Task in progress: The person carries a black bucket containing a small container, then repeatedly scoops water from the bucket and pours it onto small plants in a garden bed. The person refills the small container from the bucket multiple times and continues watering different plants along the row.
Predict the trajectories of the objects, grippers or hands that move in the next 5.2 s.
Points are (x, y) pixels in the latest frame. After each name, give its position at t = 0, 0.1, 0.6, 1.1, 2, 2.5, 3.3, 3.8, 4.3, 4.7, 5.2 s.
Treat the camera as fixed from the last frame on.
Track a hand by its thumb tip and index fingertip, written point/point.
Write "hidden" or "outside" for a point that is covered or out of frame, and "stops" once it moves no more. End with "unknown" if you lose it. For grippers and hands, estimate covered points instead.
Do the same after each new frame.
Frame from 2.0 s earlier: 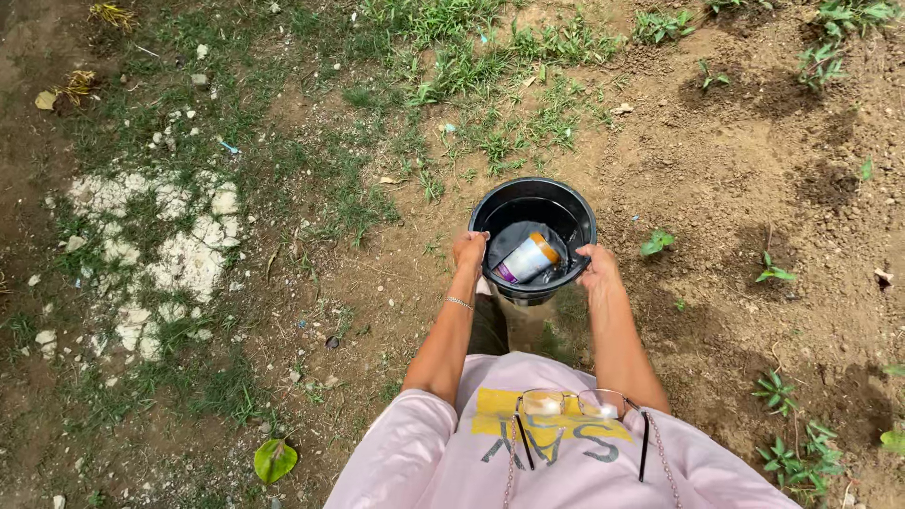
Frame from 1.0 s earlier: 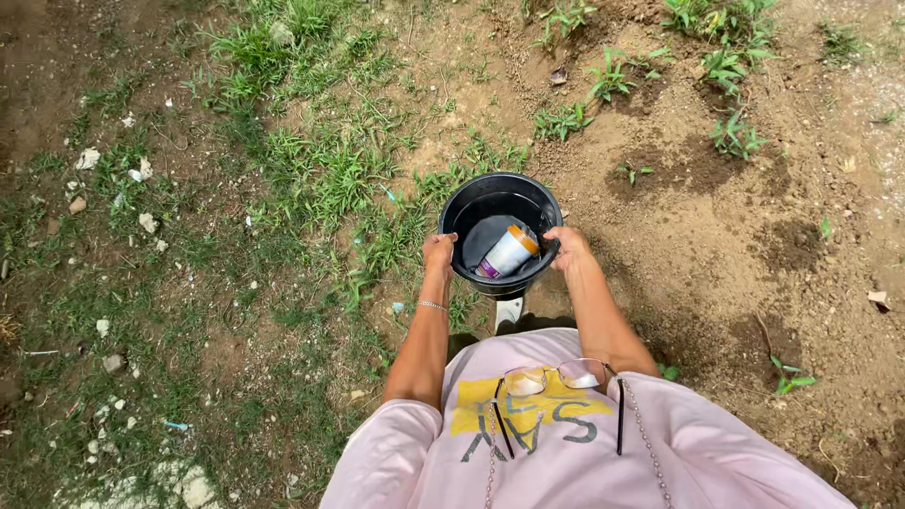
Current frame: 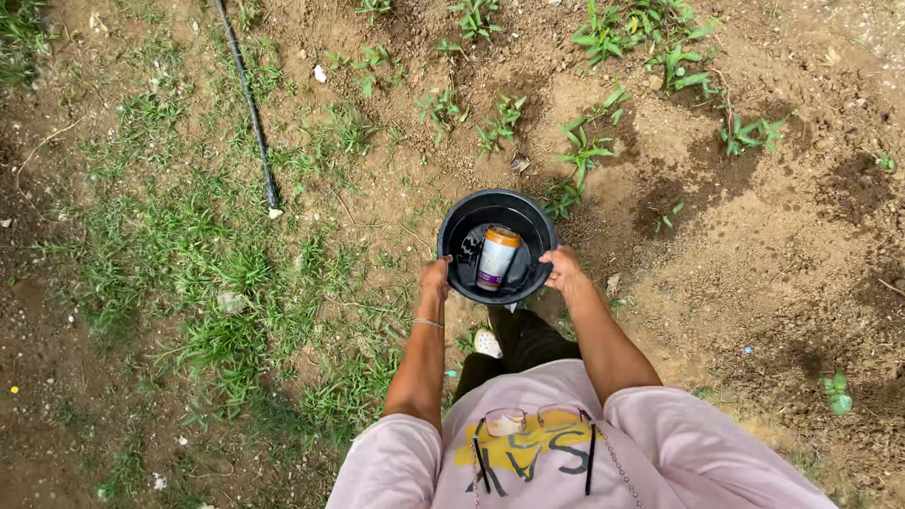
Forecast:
black plastic bucket: (496, 247) (490, 236) (487, 194) (501, 205) stops
small white container with orange rim: (496, 257) (490, 244) (484, 197) (498, 202) (493, 224) (505, 195) (579, 123) (657, 16) outside outside outside
left hand: (452, 253)/(451, 262) (445, 242)/(444, 251) (455, 202)/(449, 203) (466, 217)/(464, 212) (466, 200)/(464, 193) (478, 193)/(477, 184) (566, 112)/(562, 121) (651, 46)/(653, 59) (676, 16)/(680, 27) outside outside
right hand: (540, 257)/(545, 245) (530, 245)/(540, 233) (514, 218)/(524, 215) (521, 229)/(537, 226) (497, 218)/(510, 209) (505, 201)/(522, 198) (544, 123)/(603, 119) (620, 42)/(688, 23) outside outside outside

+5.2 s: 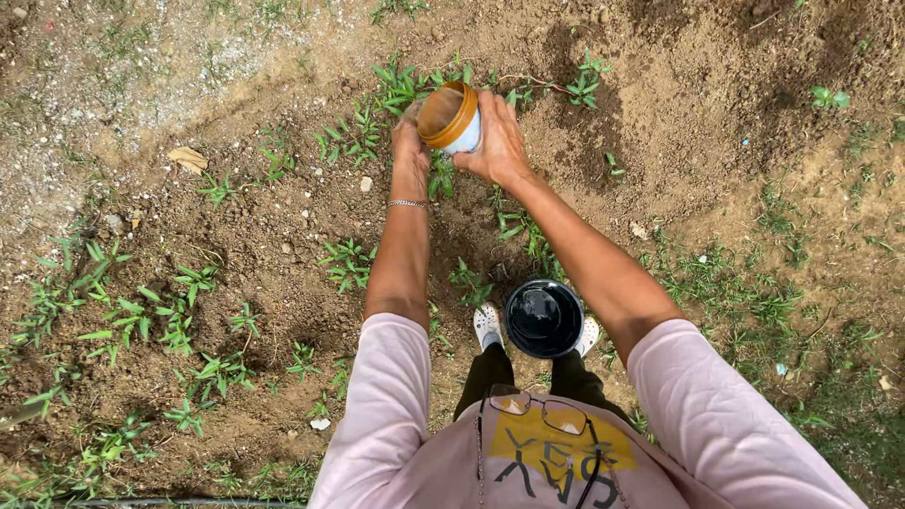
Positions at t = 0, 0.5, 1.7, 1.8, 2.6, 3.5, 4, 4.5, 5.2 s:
small white container with orange rim: (452, 120) (433, 99) (451, 243) (455, 258) (401, 294) (292, 301) (316, 354) (329, 369) (315, 368)
left hand: (414, 104)/(424, 99) (401, 88)/(410, 81) (426, 221)/(436, 214) (426, 234)/(436, 226) (365, 276)/(376, 267) (282, 272)/(292, 262) (319, 305)/(331, 300) (337, 319)/(345, 314) (287, 346)/(300, 333)
right hand: (459, 163)/(475, 94) (438, 142)/(454, 77) (473, 277)/(461, 218) (475, 291)/(460, 233) (420, 328)/(409, 266) (314, 337)/(302, 275) (341, 384)/(314, 328) (351, 399)/(327, 348) (335, 395)/(317, 342)

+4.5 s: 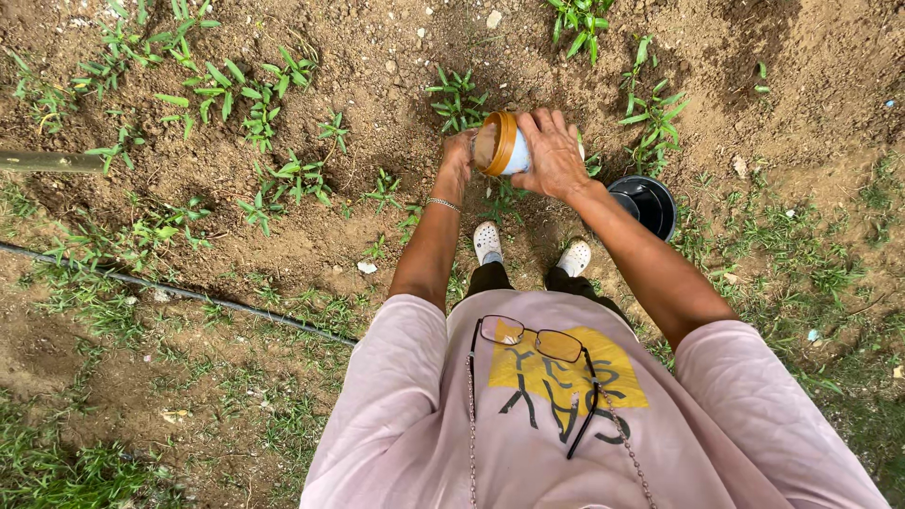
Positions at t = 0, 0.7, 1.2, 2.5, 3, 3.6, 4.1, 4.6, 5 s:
small white container with orange rim: (509, 146) (497, 139) (417, 166) (292, 175) (206, 180) (196, 153) (171, 124) (75, 88) (60, 74)
left hand: (471, 131)/(479, 128) (433, 130)/(444, 125) (383, 153)/(396, 151) (310, 158)/(325, 153) (220, 156)/(235, 148) (182, 183)/(197, 173) (190, 141)/(203, 135) (136, 80)/(151, 68) (138, 74)/(155, 69)
right hand: (518, 187)/(518, 119) (506, 176)/(513, 107) (443, 201)/(419, 132) (321, 215)/(287, 144) (237, 214)/(180, 153) (234, 187)/(183, 110) (213, 165)/(162, 84) (121, 134)/(64, 49) (102, 126)/(55, 36)

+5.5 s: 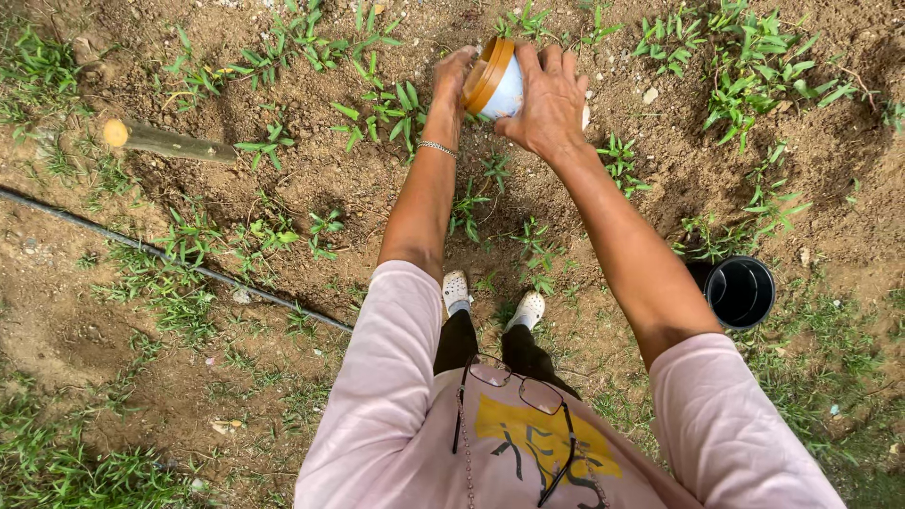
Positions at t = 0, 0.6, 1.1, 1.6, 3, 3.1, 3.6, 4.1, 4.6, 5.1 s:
small white container with orange rim: (499, 82) (441, 74) (396, 73) (463, 143) (251, 251) (244, 239) (169, 180) (157, 195) (149, 254) (163, 246)
left hand: (472, 49)/(478, 47) (407, 54)/(417, 55) (354, 57)/(362, 53) (332, 112)/(336, 101) (260, 233)/(276, 226) (252, 222)/(267, 219) (197, 130)/(205, 122) (176, 169)/(187, 156) (184, 201)/(207, 193) (178, 199)/(198, 200)
right hand: (503, 134)/(520, 50) (453, 127)/(460, 38) (412, 125)/(418, 36) (458, 187)/(485, 106) (286, 288)/(247, 217) (278, 277)/(240, 205) (206, 219)/(152, 139) (201, 232)/(145, 154) (180, 277)/(93, 238) (188, 266)/(106, 221)

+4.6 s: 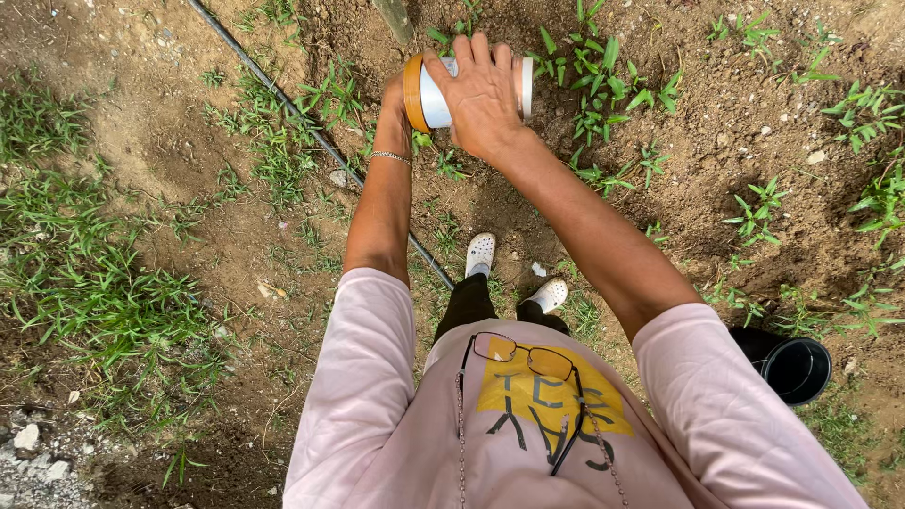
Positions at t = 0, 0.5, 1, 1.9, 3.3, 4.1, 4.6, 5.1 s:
small white container with orange rim: (460, 91) (484, 88) (667, 175) (871, 454) (904, 444) (762, 364) (729, 348) (745, 346)
left hand: (419, 57)/(438, 60) (412, 53)/(420, 63) (616, 106)/(619, 104) (902, 415)/(899, 413) outside (772, 360)/(768, 359) (746, 348)/(741, 346) (753, 350)/(750, 348)
right hand: (463, 127)/(430, 50) (479, 120)/(467, 37) (628, 203)/(707, 163) (837, 445)/(890, 469) (890, 449)/(893, 451) (764, 364)/(764, 369) (738, 343)/(735, 349) (749, 351)/(750, 354)

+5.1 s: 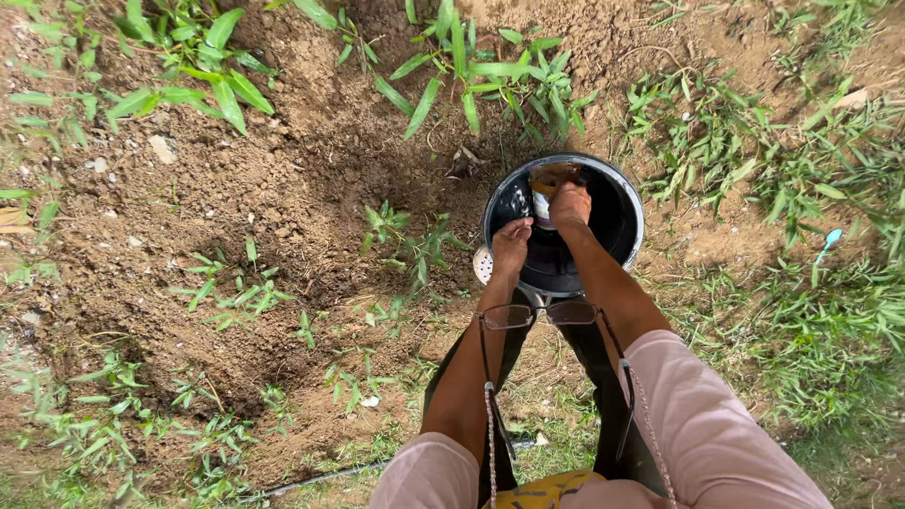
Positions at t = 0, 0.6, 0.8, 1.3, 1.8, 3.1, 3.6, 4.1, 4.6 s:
black plastic bucket: (563, 225) (563, 225) (563, 225) (563, 225) (563, 225) (563, 225) (563, 225) (555, 231) (601, 201)
small white container with orange rim: (547, 198) (583, 287) (571, 368) outside outside outside outside (751, 353) (772, 339)
left hand: (529, 231)/(531, 224) (535, 298)/(541, 289) (525, 359)/(531, 346) outside/(347, 492) outside outside (692, 380)/(686, 367) (572, 256)/(547, 256) (603, 247)/(566, 240)
right hand: (557, 196)/(570, 186) (578, 312)/(586, 303) (577, 400)/(588, 391) outside outside unknown

